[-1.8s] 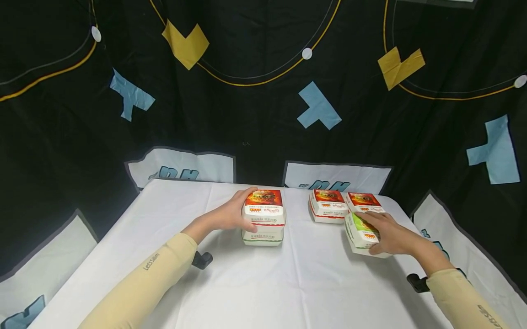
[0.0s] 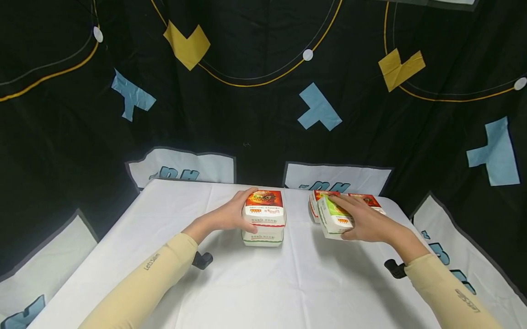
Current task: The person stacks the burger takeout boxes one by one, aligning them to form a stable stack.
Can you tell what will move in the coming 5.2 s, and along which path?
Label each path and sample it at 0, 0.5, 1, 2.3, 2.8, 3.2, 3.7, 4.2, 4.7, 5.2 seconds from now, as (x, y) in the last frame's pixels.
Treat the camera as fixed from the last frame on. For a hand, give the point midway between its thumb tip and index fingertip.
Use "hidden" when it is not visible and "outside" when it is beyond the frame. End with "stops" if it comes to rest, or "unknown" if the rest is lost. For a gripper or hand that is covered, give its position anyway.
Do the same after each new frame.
green-topped burger box: (338, 217) (331, 212) (325, 208) (300, 192) (292, 191) (285, 190) (279, 188) (275, 188) (271, 188) (268, 188)
right hand: (327, 215) (322, 211) (315, 207) (292, 193) (285, 191) (277, 190) (270, 189) (267, 189) (262, 188) (258, 188)

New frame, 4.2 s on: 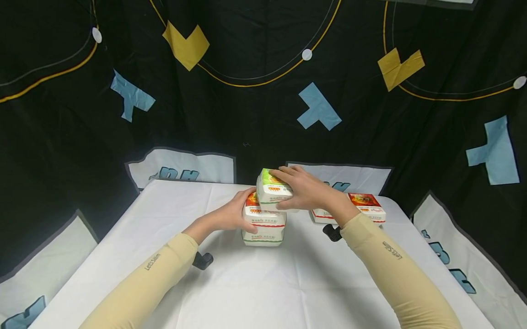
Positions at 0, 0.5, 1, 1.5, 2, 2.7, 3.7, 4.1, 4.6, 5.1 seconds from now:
green-topped burger box: (275, 188) (271, 188) (267, 188) stops
left hand: (252, 207) (251, 206) (252, 206) (253, 207) (254, 209) (255, 209) (249, 190) (251, 184) stops
right hand: (266, 189) (262, 188) (258, 188) stops

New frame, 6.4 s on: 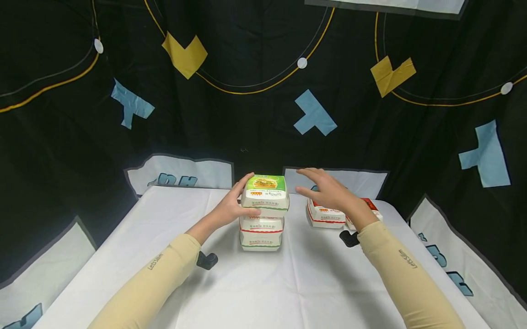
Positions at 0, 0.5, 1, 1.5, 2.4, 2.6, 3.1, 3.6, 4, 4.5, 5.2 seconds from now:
right hand: (289, 181) (299, 186) (303, 195) (306, 201) (309, 207) (310, 208) (310, 210) (310, 211) (309, 210) stops

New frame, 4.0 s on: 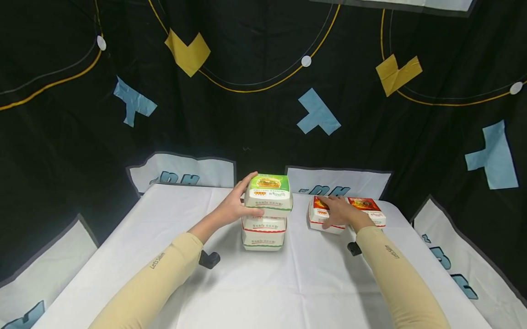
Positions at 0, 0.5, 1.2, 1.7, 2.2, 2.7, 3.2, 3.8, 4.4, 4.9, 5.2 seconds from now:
red-topped burger box: (327, 214) (325, 214) (325, 211) (326, 207) (326, 204) (325, 198) (324, 192) (323, 185) (321, 179) (316, 174) (312, 172)
right hand: (312, 210) (311, 210) (311, 206) (312, 204) (312, 200) (312, 195) (312, 190) (312, 185) (311, 179) (306, 174) (303, 172)

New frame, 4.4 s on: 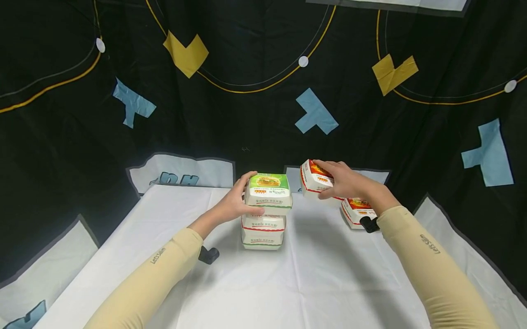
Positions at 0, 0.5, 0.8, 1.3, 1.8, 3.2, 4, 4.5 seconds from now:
red-topped burger box: (319, 178) (314, 173) (310, 171) (299, 170) (286, 170) (272, 173) (268, 173) (267, 173)
right hand: (309, 178) (304, 173) (301, 171) (290, 169) (278, 169) (262, 171) (257, 170) (256, 171)

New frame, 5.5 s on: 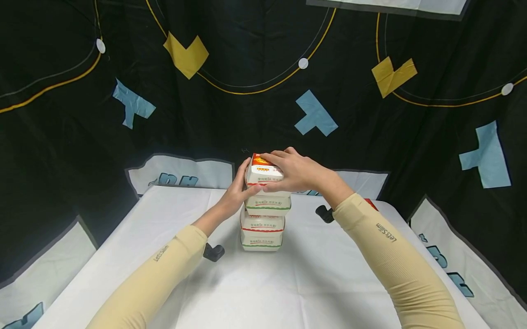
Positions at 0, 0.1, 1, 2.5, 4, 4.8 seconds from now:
right hand: (257, 172) (257, 172) (257, 172) (312, 161) (339, 204) (343, 212)

